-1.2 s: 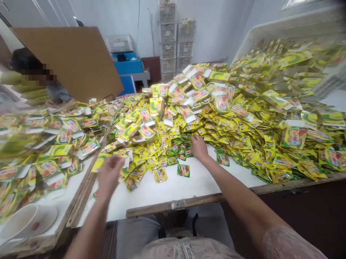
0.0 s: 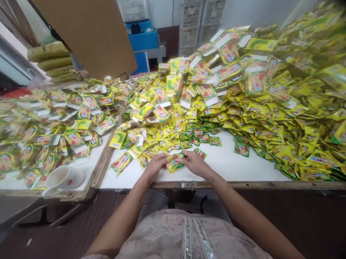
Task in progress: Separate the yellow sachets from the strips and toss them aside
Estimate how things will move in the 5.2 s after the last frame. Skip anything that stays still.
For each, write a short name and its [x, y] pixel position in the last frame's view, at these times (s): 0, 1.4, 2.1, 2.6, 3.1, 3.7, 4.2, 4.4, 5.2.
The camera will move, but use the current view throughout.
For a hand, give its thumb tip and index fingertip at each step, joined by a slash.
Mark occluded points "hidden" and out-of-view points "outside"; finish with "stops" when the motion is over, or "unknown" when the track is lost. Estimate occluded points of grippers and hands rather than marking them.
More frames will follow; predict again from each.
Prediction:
green sachet: [178, 160] [185, 160] [186, 148] [181, 151] [174, 154] hidden hidden hidden hidden
small yellow-green carton: hidden [129, 136] [169, 165] [170, 166] [167, 169] [166, 164] [163, 167] [163, 168] hidden
left hand: [173, 159]/[172, 160] [129, 141]/[133, 133] [171, 159]/[166, 156] [172, 158]/[171, 158] [171, 160]/[170, 158] [170, 168]/[169, 164] [170, 169]/[168, 165] [170, 168]/[169, 164] [108, 115]/[90, 109]
right hand: [177, 157]/[181, 162] [183, 161]/[182, 158] [179, 149]/[177, 146] [177, 155]/[180, 152] [174, 157]/[174, 157] [168, 162]/[169, 164] [165, 163]/[166, 168] [163, 163]/[164, 165] [170, 153]/[166, 144]

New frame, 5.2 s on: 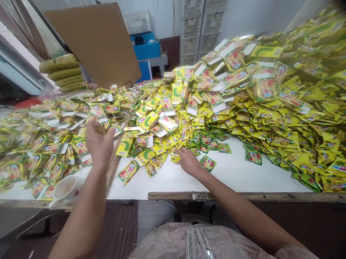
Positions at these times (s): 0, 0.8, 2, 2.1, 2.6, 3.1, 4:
yellow and green sachet pair: [176, 157] [211, 160] [192, 171] [191, 170] [189, 169] [192, 169] [192, 160]
small yellow-green carton: [144, 141] [144, 141] [144, 141] [144, 141] [145, 142] [144, 142] [184, 179]
left hand: [115, 126]/[98, 120] [179, 156]/[178, 156] [188, 166]/[187, 166] [188, 166]/[188, 168] [143, 147]/[147, 137] [138, 145]/[145, 137] [186, 173]/[180, 171]
right hand: [177, 161]/[173, 152] [214, 156]/[214, 157] [194, 174]/[193, 162] [192, 173]/[191, 161] [188, 170]/[188, 166] [192, 169]/[192, 166] [193, 162]/[188, 156]

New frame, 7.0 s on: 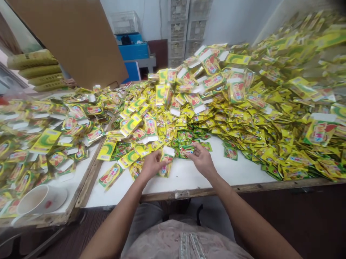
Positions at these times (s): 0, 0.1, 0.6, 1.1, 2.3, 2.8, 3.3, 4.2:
small yellow-green carton: [166, 163] [167, 171] [166, 178] [152, 177] [161, 178] [142, 172] hidden hidden
green sachet: [187, 151] [179, 154] [172, 165] hidden hidden hidden hidden hidden
yellow sachet: hidden hidden hidden hidden hidden [164, 163] [164, 163] [168, 170]
green sachet: hidden hidden hidden hidden hidden hidden [186, 148] [184, 164]
left hand: [170, 160]/[164, 155] [171, 168]/[167, 163] [171, 173]/[168, 168] [155, 163]/[153, 164] [164, 172]/[162, 166] [153, 171]/[150, 167] unknown
right hand: [185, 153]/[187, 147] [179, 155]/[179, 151] [172, 164]/[170, 164] [167, 156]/[171, 154] [164, 169]/[160, 170] [166, 162]/[166, 158] [191, 145]/[189, 145] [181, 164]/[181, 163]

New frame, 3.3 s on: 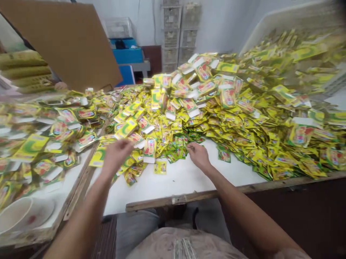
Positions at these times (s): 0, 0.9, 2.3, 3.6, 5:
yellow sachet: [161, 167] [164, 175] [168, 175] [185, 168] hidden
green sachet: [182, 152] [180, 168] [174, 173] [194, 170] [172, 164]
small yellow-green carton: [150, 149] [150, 149] [150, 149] [157, 172] [167, 184]
right hand: [187, 148]/[185, 149] [177, 168]/[177, 167] [170, 176]/[170, 176] [189, 166]/[191, 169] [173, 166]/[172, 167]

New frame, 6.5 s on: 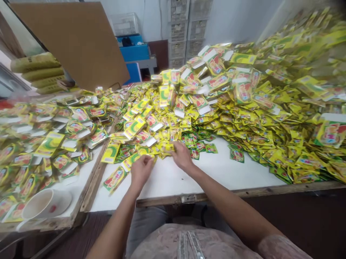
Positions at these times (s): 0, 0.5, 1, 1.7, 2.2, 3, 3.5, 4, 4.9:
yellow and green sachet pair: [168, 148] [188, 157] [185, 161] [173, 171] [183, 171] [186, 161] [175, 168] hidden hidden
small yellow-green carton: [130, 161] [130, 161] [130, 161] [132, 159] [164, 166] [175, 180] [171, 183] [169, 188] [168, 184]
left hand: [154, 158]/[152, 161] [183, 158]/[178, 158] [175, 162]/[168, 159] [130, 164]/[126, 156] [173, 171]/[162, 170] [178, 183]/[175, 175] [174, 185]/[173, 175] [174, 189]/[172, 180] [173, 190]/[170, 183]
right hand: [171, 149]/[170, 147] [189, 159]/[194, 163] [185, 163]/[190, 162] [173, 169]/[180, 170] [182, 171]/[189, 172] [184, 162]/[194, 161] [174, 168]/[172, 166] [169, 176]/[169, 178] [170, 179]/[165, 174]

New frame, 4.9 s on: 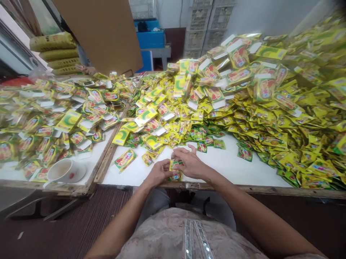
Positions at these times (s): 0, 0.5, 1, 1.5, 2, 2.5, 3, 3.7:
small yellow-green carton: [125, 160] [125, 160] [125, 160] [132, 157] [172, 159] [173, 160] [187, 154] [181, 157]
green sachet: hidden hidden [184, 154] [184, 153] [198, 155] [211, 158] [215, 162] [215, 162]
yellow sachet: [148, 159] [148, 159] [148, 159] [148, 157] [192, 159] [193, 156] [204, 154] hidden
left hand: [180, 175]/[177, 169] [184, 175]/[181, 167] [94, 85]/[81, 81] [136, 157]/[131, 147] [168, 154]/[161, 163] [169, 158]/[167, 156] [194, 155]/[185, 157] [183, 152]/[181, 159]
right hand: [177, 165]/[173, 161] [178, 162]/[175, 159] [190, 152]/[189, 150] [146, 170]/[145, 162] [199, 159]/[193, 156] [198, 164]/[189, 160] [202, 137]/[199, 135] [187, 153]/[190, 156]

